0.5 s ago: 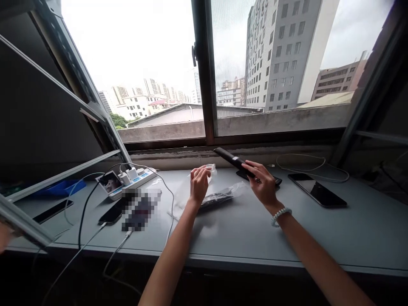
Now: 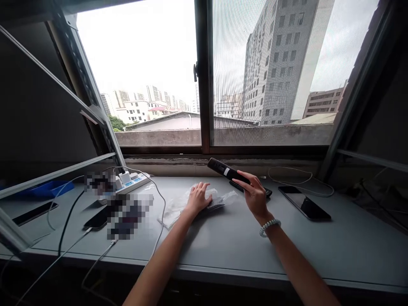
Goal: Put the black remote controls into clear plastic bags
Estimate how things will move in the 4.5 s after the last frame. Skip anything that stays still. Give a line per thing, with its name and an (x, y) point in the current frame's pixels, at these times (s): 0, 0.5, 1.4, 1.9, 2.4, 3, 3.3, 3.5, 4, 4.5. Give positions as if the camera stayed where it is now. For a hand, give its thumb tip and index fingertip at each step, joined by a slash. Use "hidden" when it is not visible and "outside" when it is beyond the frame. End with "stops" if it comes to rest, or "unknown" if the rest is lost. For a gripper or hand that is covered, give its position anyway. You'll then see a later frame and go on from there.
black remote control: (229, 173) (245, 169) (238, 177) (242, 174) (241, 186) (248, 185) (246, 186) (245, 187) (245, 185) (239, 189)
left hand: (210, 195)/(210, 186) (202, 187)/(203, 189) (210, 197)/(214, 189) (204, 190)/(209, 192) (210, 188)/(213, 193) (213, 189)/(216, 191) (219, 194)/(221, 192) (222, 202)/(223, 194) (224, 200)/(220, 192) (222, 202)/(220, 192)
right hand: (247, 184)/(233, 180) (252, 176)/(259, 169) (242, 181)/(247, 175) (251, 176)/(256, 171) (255, 178)/(255, 175) (261, 177)/(261, 172) (259, 178)/(260, 172) (257, 179)/(259, 172) (255, 179)/(259, 174) (250, 182)/(253, 179)

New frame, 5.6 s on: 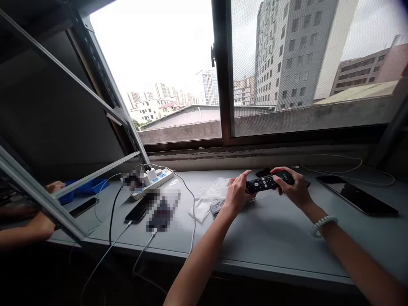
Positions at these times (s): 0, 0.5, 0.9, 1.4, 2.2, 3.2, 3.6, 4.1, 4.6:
black remote control: (268, 182) (249, 187) (250, 190) (261, 177) (267, 182) (233, 193) (227, 198) (238, 215) (248, 218)
clear plastic bag: (232, 190) (230, 188) (235, 189) (244, 183) (255, 185) (240, 192) (236, 192) (244, 213) (254, 216)
left hand: (256, 193)/(251, 172) (254, 195)/(255, 176) (257, 198)/(254, 177) (252, 191)/(244, 182) (262, 192)/(254, 177) (262, 195)/(261, 178) (258, 188)/(259, 186) (289, 224)/(282, 198) (145, 216)/(139, 207)
right hand: (273, 177)/(272, 174) (257, 185)/(252, 182) (254, 188)/(247, 180) (282, 166)/(270, 169) (278, 174)/(267, 172) (257, 185)/(254, 182) (283, 164)/(278, 163) (284, 171)/(281, 172) (281, 178)/(281, 175)

